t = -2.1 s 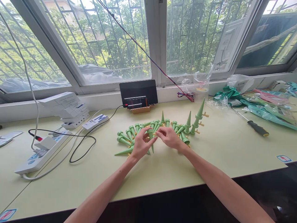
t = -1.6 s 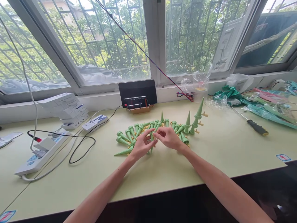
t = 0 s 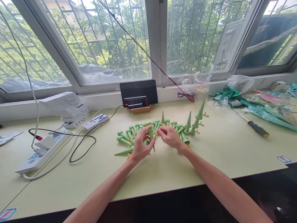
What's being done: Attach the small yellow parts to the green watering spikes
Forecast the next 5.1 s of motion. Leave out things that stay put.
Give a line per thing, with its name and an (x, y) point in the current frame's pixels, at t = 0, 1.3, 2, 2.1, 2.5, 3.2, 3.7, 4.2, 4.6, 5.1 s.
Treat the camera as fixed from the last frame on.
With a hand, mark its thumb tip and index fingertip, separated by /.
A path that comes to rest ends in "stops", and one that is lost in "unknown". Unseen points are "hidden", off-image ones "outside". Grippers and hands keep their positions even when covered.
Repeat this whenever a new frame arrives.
green watering spike with yellow valve: (152, 136) (155, 133) (161, 128) (169, 123) (190, 101) (191, 109) (190, 113) stops
left hand: (156, 137)/(154, 127) (152, 132)/(152, 131) (152, 135)/(150, 132) (154, 137)/(153, 135) (156, 140)/(156, 144) (157, 142)/(158, 147) stops
right hand: (157, 130)/(161, 137) (153, 135)/(151, 132) (164, 124)/(165, 126) (171, 120)/(172, 122) (192, 95)/(193, 98) (191, 101)/(191, 104) (191, 105)/(191, 109) (191, 106)/(192, 108) (192, 106)/(191, 110) (183, 108)/(183, 104)

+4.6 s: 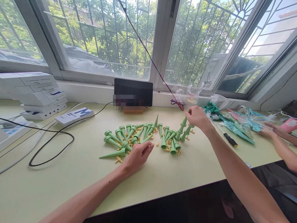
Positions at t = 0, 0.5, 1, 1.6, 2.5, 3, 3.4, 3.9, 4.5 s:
green watering spike: hidden (147, 139) (147, 139) (147, 138) (147, 135) (145, 135) (141, 125) (141, 127) (142, 129)
left hand: (152, 147)/(151, 153) (153, 146)/(151, 153) (153, 147)/(147, 156) (150, 145)/(148, 152) (147, 137)/(146, 135) (149, 138)/(147, 134) (144, 132)/(142, 132) (142, 131)/(145, 132) (142, 131)/(144, 132)
right hand: (188, 114)/(186, 118) (182, 115)/(183, 111) (154, 135)/(151, 134) (148, 145)/(146, 146) (150, 136)/(145, 134) (151, 136)/(144, 132) (157, 129)/(153, 127) (152, 137)/(150, 136) (151, 139)/(149, 136)

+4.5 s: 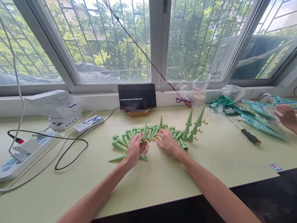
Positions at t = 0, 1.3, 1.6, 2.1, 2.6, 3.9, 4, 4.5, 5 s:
green watering spike: (145, 132) (152, 137) (150, 138) (146, 133) stops
small yellow valve: hidden hidden (157, 137) (155, 134) (153, 135) (150, 139) stops
left hand: (145, 134)/(148, 135) (150, 139)/(154, 140) (148, 138)/(153, 141) (147, 135)/(149, 138) (148, 136)/(146, 140) (148, 136)/(149, 140) (149, 137)/(152, 138) (151, 138)/(153, 138) (151, 140)/(152, 138)
right hand: (157, 140)/(154, 137) (159, 140)/(160, 142) (159, 136)/(159, 139) (155, 132)/(157, 134) (153, 134)/(155, 131) (150, 139)/(153, 140) stops

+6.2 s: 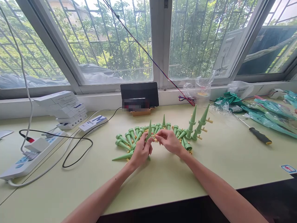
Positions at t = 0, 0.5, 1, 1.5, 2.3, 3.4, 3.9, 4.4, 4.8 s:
green watering spike: (149, 131) (149, 136) (149, 137) (149, 137) (152, 133) (152, 136) (152, 142) stops
left hand: (153, 137)/(154, 135) (154, 140)/(154, 139) (154, 140)/(154, 141) (153, 141)/(154, 141) (155, 141)/(150, 127) (155, 140)/(155, 141) (153, 136)/(149, 145) (153, 136)/(152, 134) (153, 137)/(152, 136)
right hand: (154, 136)/(156, 140) (153, 141)/(156, 141) (153, 140)/(156, 142) (153, 140)/(156, 143) (156, 133)/(160, 143) (156, 134)/(160, 143) (156, 132)/(161, 142) (155, 134)/(160, 143) (155, 135)/(160, 144)

